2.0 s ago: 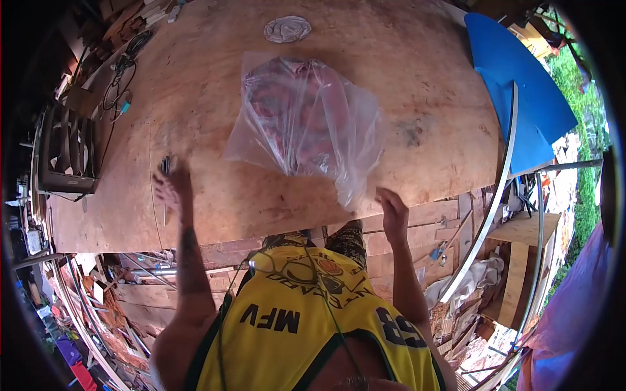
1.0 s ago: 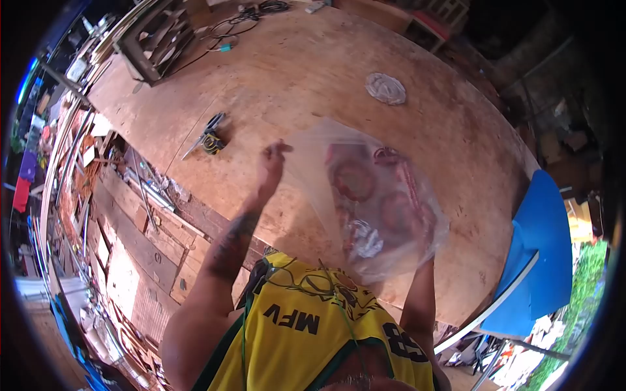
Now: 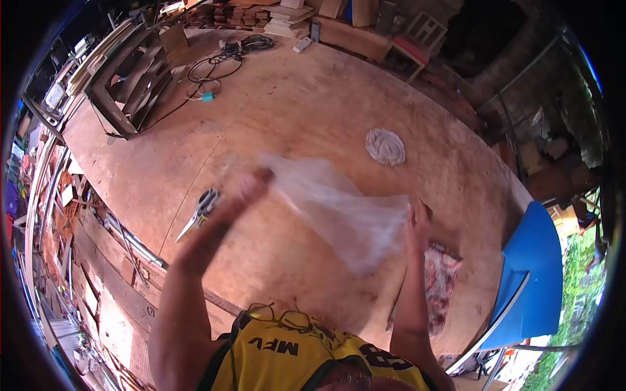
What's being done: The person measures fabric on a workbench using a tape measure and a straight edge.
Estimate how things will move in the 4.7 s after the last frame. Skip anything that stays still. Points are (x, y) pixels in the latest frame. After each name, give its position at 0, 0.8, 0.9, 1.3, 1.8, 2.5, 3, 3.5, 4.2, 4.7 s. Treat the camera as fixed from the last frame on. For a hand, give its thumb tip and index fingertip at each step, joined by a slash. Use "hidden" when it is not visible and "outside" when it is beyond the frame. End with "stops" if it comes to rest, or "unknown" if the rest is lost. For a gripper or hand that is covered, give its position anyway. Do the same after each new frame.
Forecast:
clear plastic bag: (337, 207) (240, 112) (240, 109) (243, 111) (249, 124) stops
red floral fabric: (435, 288) (435, 288) (435, 288) (435, 288) (435, 288) (435, 288) (428, 288) (447, 309) (461, 313) (452, 315)
small round whitish bundle: (385, 147) (321, 81) (272, 87) (255, 122) stops
long metal straight edge: (494, 326) (494, 326) (494, 326) (494, 326) (494, 326) (506, 341) (496, 352) (487, 361) stops
blue foam sheet: (528, 283) (528, 283) (528, 283) (528, 283) (528, 283) (536, 298) (523, 296) (529, 293) stops
left hand: (262, 174)/(260, 169) (239, 134)/(227, 123) (235, 135)/(228, 129) (234, 137)/(228, 127) (296, 180)/(286, 164) (406, 271)/(399, 254) (423, 281)/(416, 266) (448, 296)/(440, 287) (468, 325)/(464, 318) (465, 340)/(466, 320)
right hand: (410, 206)/(420, 198) (326, 92)/(324, 87) (270, 105)/(270, 100) (313, 246)/(311, 230) (420, 378)/(430, 390) (479, 359)/(478, 363) (511, 335)/(507, 335) (488, 336)/(489, 331) (475, 323)/(470, 319) (477, 318)/(467, 310)

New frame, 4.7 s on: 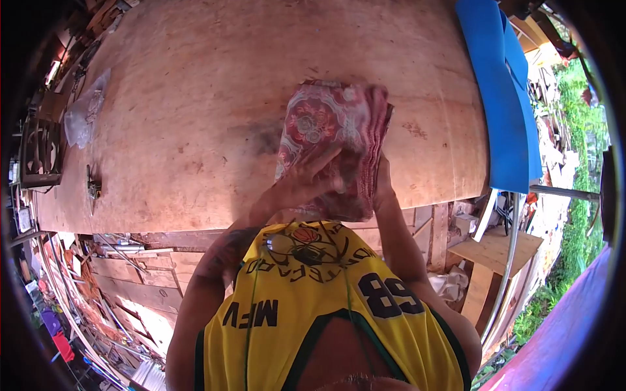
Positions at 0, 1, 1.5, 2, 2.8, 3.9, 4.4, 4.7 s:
red floral fabric: (333, 147) (280, 144) (283, 144) (243, 138) (218, 163) (305, 131) (332, 118) (328, 123)
left hand: (338, 181)/(336, 146) (191, 186)/(198, 180) (193, 169)/(187, 159) (229, 139)/(232, 136) (147, 221)/(150, 212) (201, 135)/(201, 135) (263, 168)/(255, 143) (184, 181)/(170, 168)
right hand: (385, 138)/(358, 132) (372, 154)/(356, 154) (364, 154)/(358, 153) (318, 144)/(323, 129) (258, 120)/(277, 97) (396, 122)/(409, 115) (388, 128)/(401, 111) (314, 187)/(317, 165)

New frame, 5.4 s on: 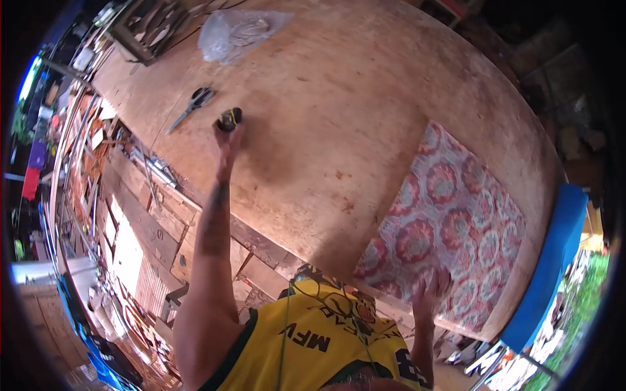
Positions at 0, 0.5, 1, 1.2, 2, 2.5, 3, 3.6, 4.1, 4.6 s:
black and yellow tape measure: (229, 120) (414, 291) (416, 317) (406, 313) (359, 340) stops
left hand: (242, 124)/(225, 119) (409, 279)/(412, 279) (421, 300)/(418, 301) (410, 301)/(409, 298) (459, 146)/(457, 141) (461, 150)/(461, 144) (461, 151)/(460, 144) stops
right hand: (425, 280)/(436, 268) (420, 294)/(430, 273) (403, 322)/(438, 303) (396, 315)/(424, 296) (360, 336)/(354, 333) stops

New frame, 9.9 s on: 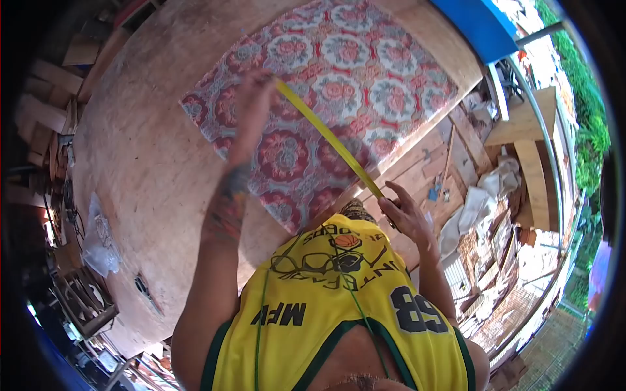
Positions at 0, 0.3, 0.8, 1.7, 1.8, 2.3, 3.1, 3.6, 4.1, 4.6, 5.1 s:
red floral fabric: (318, 106) (318, 106) (327, 94) (274, 135) (272, 137) (265, 150) (297, 126) (294, 121) (292, 123) (289, 130) (289, 134)
black and yellow tape measure: (393, 212) (419, 143) (408, 60) (408, 69) (408, 69) (408, 69) (408, 62) (410, 63) (403, 103) (384, 150) (341, 193)
left hand: (274, 78)/(272, 72) (347, 91)/(321, 76) (287, 84)/(273, 83) (172, 224)/(168, 221) (175, 227)/(174, 225) (182, 235)/(185, 225) (255, 163)/(247, 162) (260, 171)/(256, 183) (270, 188)/(266, 194) (267, 189)/(271, 194) (316, 179)/(317, 169)
right hand: (380, 200)/(388, 186) (399, 133)/(408, 120) (394, 67)/(399, 55) (279, 172)/(271, 155) (279, 173)/(272, 156) (257, 219)/(245, 202) (398, 65)/(405, 50) (398, 65)/(403, 52) (393, 109)/(397, 84) (392, 120)/(371, 131) (336, 196)/(327, 171)

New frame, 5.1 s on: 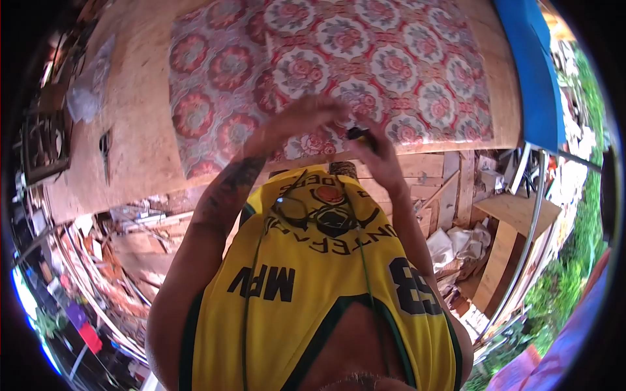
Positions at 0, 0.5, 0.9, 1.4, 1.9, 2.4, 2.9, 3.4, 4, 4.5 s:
red floral fabric: (328, 73) (328, 73) (351, 74) (358, 111) (345, 110) (369, 103) (357, 81) (354, 76) (296, 65) (260, 92)
black and yellow tape measure: (363, 139) (359, 160) (411, 175) hidden hidden hidden (459, 149) (460, 149) (456, 107) (482, 84)
left hand: (344, 116)/(347, 111) (317, 89)/(310, 80) (342, 51)/(341, 49) (388, 236)/(384, 240) (370, 148)/(375, 137) (362, 105)/(359, 101) (408, 126)/(413, 107) (460, 101)/(458, 93) (67, 93)/(59, 88) (46, 215)/(41, 216)
right hand: (352, 142)/(357, 117) (349, 156)/(361, 133) (418, 153)/(405, 145) (423, 286)/(417, 270) (438, 246)/(434, 232) (461, 222)/(461, 210) (451, 140)/(455, 135) (451, 140)/(457, 132) (443, 102)/(448, 94) (472, 66)/(482, 71)

